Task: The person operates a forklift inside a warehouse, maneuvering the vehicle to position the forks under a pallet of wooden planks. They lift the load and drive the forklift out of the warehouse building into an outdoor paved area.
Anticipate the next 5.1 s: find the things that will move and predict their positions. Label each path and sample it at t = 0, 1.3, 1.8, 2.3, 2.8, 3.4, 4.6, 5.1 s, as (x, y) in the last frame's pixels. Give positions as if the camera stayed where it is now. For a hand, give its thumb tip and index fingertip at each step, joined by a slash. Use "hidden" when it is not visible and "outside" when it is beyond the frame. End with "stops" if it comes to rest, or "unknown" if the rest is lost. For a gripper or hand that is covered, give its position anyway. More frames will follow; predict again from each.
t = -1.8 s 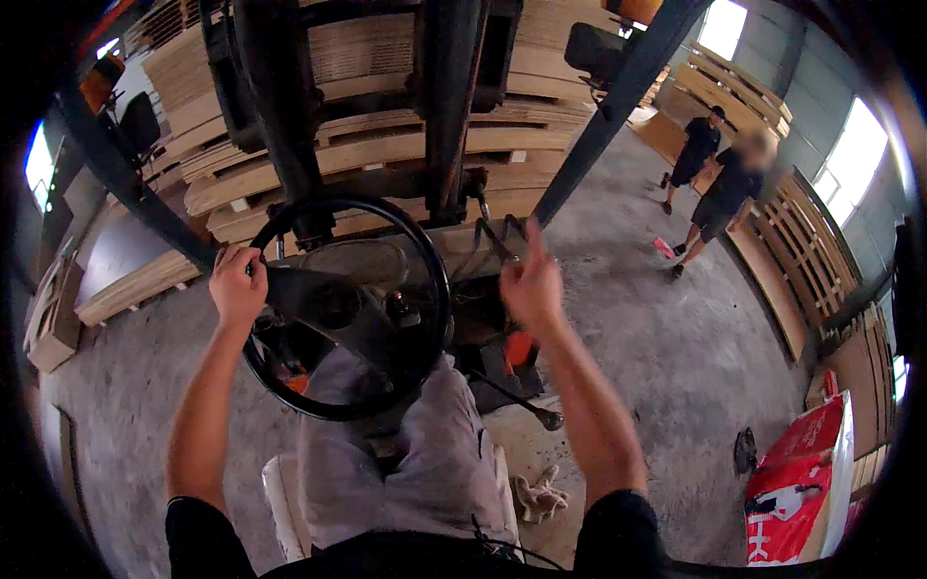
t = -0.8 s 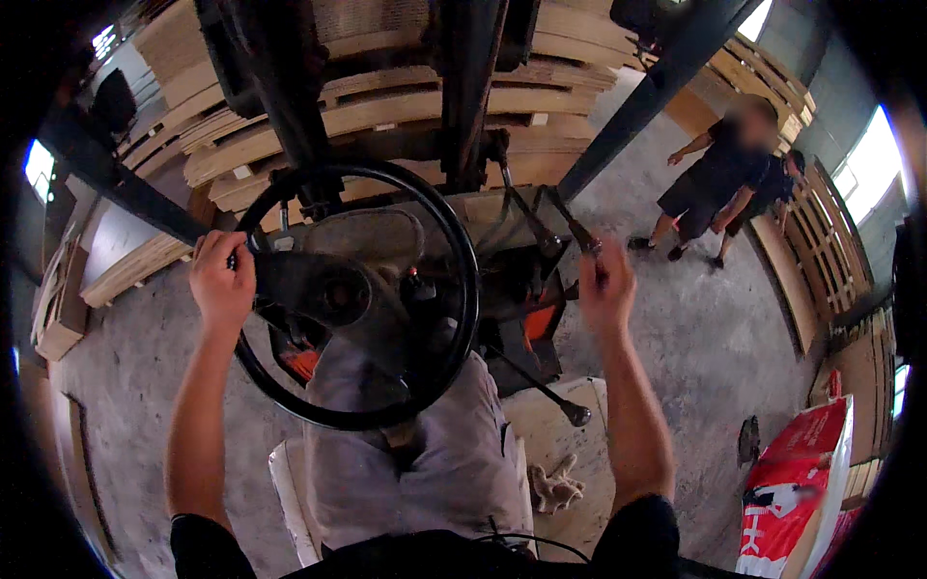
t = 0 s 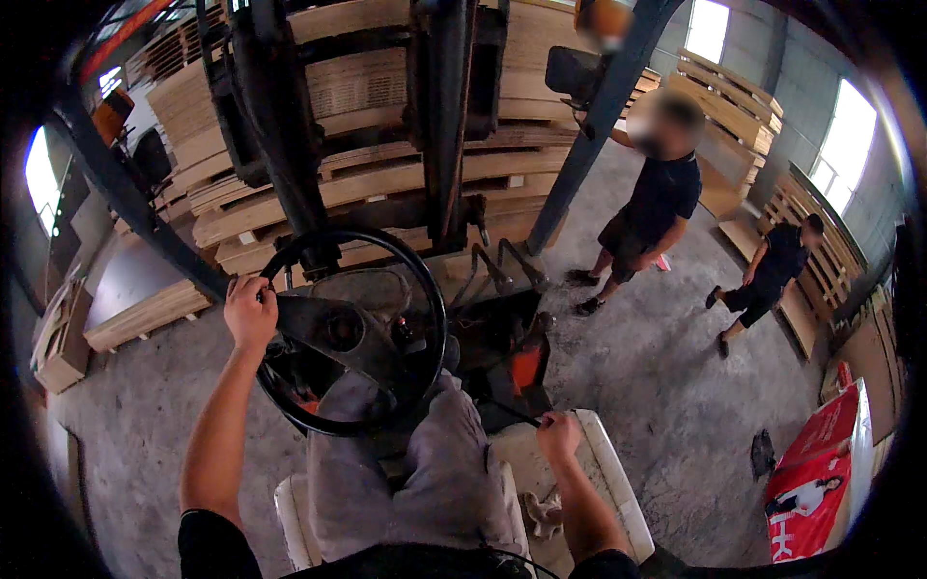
black steering wheel: (345, 330) (345, 333) (339, 330) (330, 328) (340, 331) (344, 330) (345, 336) (296, 365)
black-handled hydraulic lever: (495, 272) (495, 272) (495, 272) (495, 272) (495, 272) (496, 281) (497, 286) (475, 305)
left hand: (262, 289)/(263, 283) (263, 290)/(264, 283) (255, 288)/(256, 280) (251, 287)/(251, 280) (258, 339)/(258, 333) (439, 396)/(438, 391) (463, 342)/(459, 331) (301, 461)/(299, 459)
right hand: (544, 421)/(545, 416) (537, 217)/(557, 177) (533, 221)/(558, 193) (552, 393)/(561, 381) (505, 293)/(513, 268) (502, 297)/(503, 281) (504, 296)/(504, 284) (486, 317)/(488, 301)

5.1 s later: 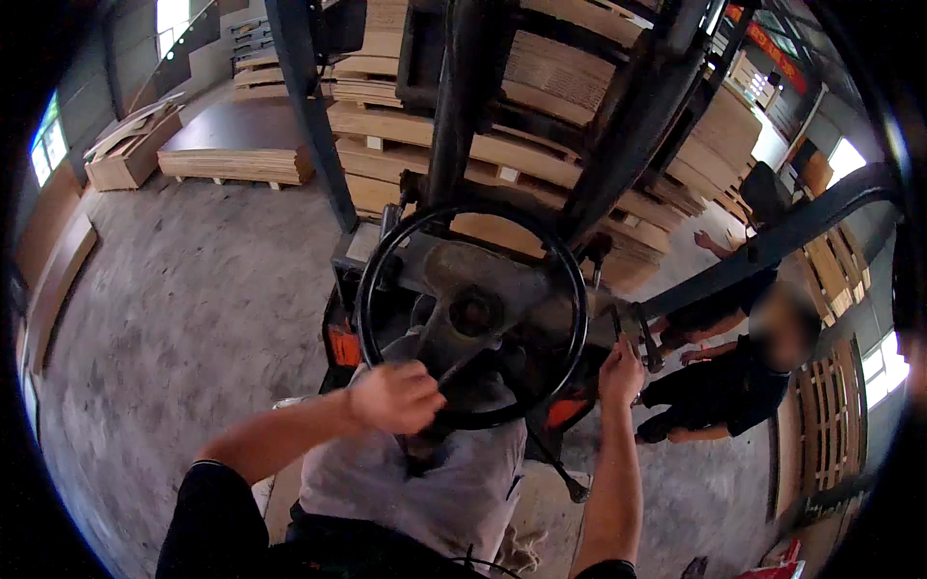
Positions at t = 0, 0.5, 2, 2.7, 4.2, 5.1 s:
black steering wheel: (472, 314) (467, 315) (416, 356) (381, 362) (394, 377) (276, 507)
black-handled hydraulic lever: (649, 343) (649, 343) (668, 356) (657, 361) (666, 397) (582, 576)
black-handled hydraulic lever: (618, 333) (617, 330) (621, 398) (621, 398) (621, 398) (538, 527)
left hand: (424, 405)/(427, 403) (414, 231)/(417, 224) (371, 236)/(374, 226) (460, 324)/(463, 308) (225, 262)/(230, 243) unknown
right hand: (616, 346)/(621, 333) (612, 336)/(622, 323) (650, 360)/(666, 349) (631, 371)/(648, 360) (677, 422)/(692, 403) outside

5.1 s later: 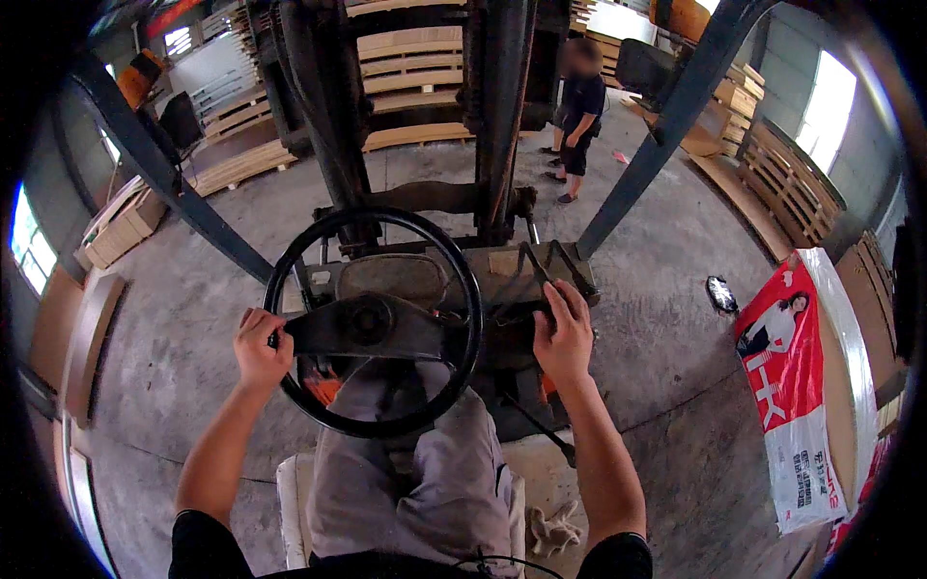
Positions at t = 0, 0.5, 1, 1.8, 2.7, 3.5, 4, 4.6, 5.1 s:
black steering wheel: (372, 320) (367, 370) (373, 420) (379, 452) (382, 471) (392, 473) stops
black-handled hydraulic lever: (542, 274) (549, 306) (565, 327) (564, 350) (567, 364) (592, 366) (578, 379) (567, 388) (569, 395)
left hand: (279, 332)/(280, 326) (269, 415)/(271, 410) (408, 543)/(413, 540) (472, 396)/(473, 372) (484, 413)/(482, 387) (204, 302)/(173, 262) (403, 471)/(400, 440) (528, 527)/(534, 507) (513, 515)/(532, 504)
right hand: (543, 314)/(549, 285) (541, 331)/(550, 310) (554, 372)/(567, 340) (561, 398)/(570, 369) (564, 410)/(575, 379) (580, 395)/(589, 370) (572, 404)/(579, 381) (565, 414)/(573, 390) (563, 418)/(577, 391)

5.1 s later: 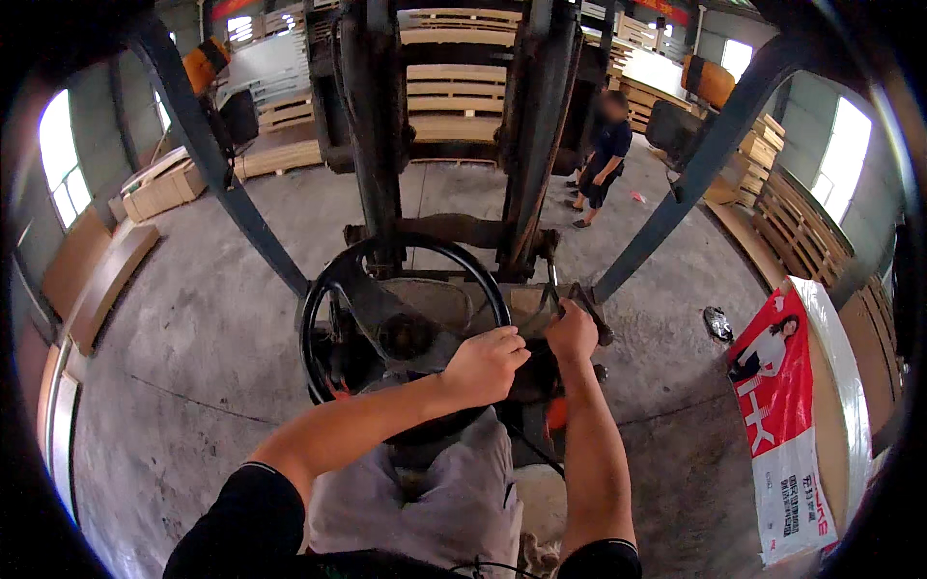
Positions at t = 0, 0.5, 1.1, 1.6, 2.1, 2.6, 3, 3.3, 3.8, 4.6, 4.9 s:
black steering wheel: (406, 337) (405, 353) (400, 358) (414, 328) (414, 328) (379, 352) (384, 366) (384, 366) (389, 367) hidden hidden
black-handled hydraulic lever: (559, 308) (570, 325) (554, 354) stops
left hand: (509, 368)/(525, 353) (513, 390)/(528, 371) (509, 391)/(523, 376) (491, 269)/(449, 204) (475, 292)/(474, 249) (474, 372)/(482, 361) (467, 370)/(481, 359) (459, 359)/(471, 346) (459, 350)/(471, 338) (455, 278)/(444, 271) unknown
right hand: (554, 318)/(565, 297) (563, 332)/(572, 305) (756, 537)/(798, 498) (603, 385)/(625, 351) (627, 411)/(668, 378) (435, 505)/(439, 479) (418, 528)/(425, 512) (425, 525)/(430, 521) (421, 534)/(422, 523) (449, 528)/(455, 514) outside

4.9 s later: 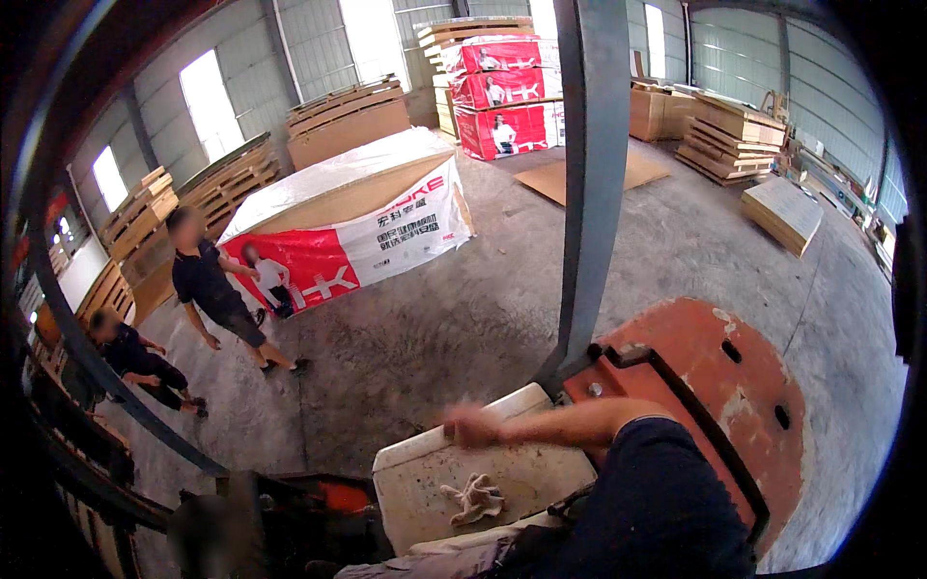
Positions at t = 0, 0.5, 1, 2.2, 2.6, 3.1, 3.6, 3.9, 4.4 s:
long black gear lever: (334, 553) (334, 553) (334, 553) (436, 558) outside outside outside outside outside
right hand: (434, 443)/(425, 437) (530, 143)/(540, 136) (484, 428)/(475, 421) (455, 540)/(462, 536) (523, 559)/(529, 553) (610, 565)/(612, 558) (701, 564)/(700, 558) outside/(725, 575) outside

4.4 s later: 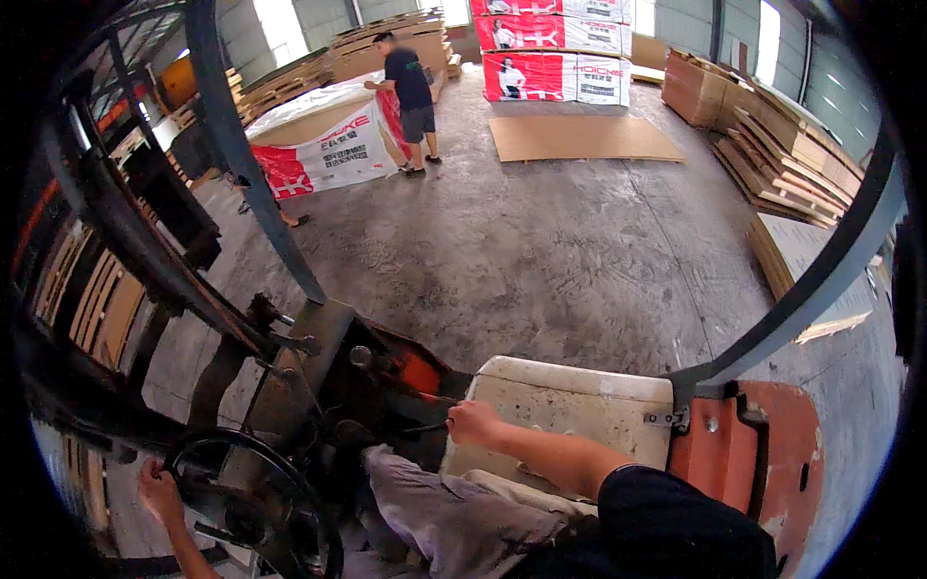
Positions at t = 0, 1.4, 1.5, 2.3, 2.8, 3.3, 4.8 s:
black steering wheel: (248, 517) (220, 458) (217, 460) (196, 453) (204, 550) outside hidden
long black gear lever: (429, 427) (394, 426) (389, 428) (265, 502) (265, 502) (265, 502) hidden
left hand: (158, 475)/(149, 460) (276, 500)/(271, 485) (279, 489)/(274, 475) (244, 473)/(234, 454) outside outside unknown
right hand: (448, 427)/(457, 427) (415, 422)/(421, 420) (412, 422)/(418, 420) (293, 393)/(292, 380) (280, 419)/(278, 395) outside unknown

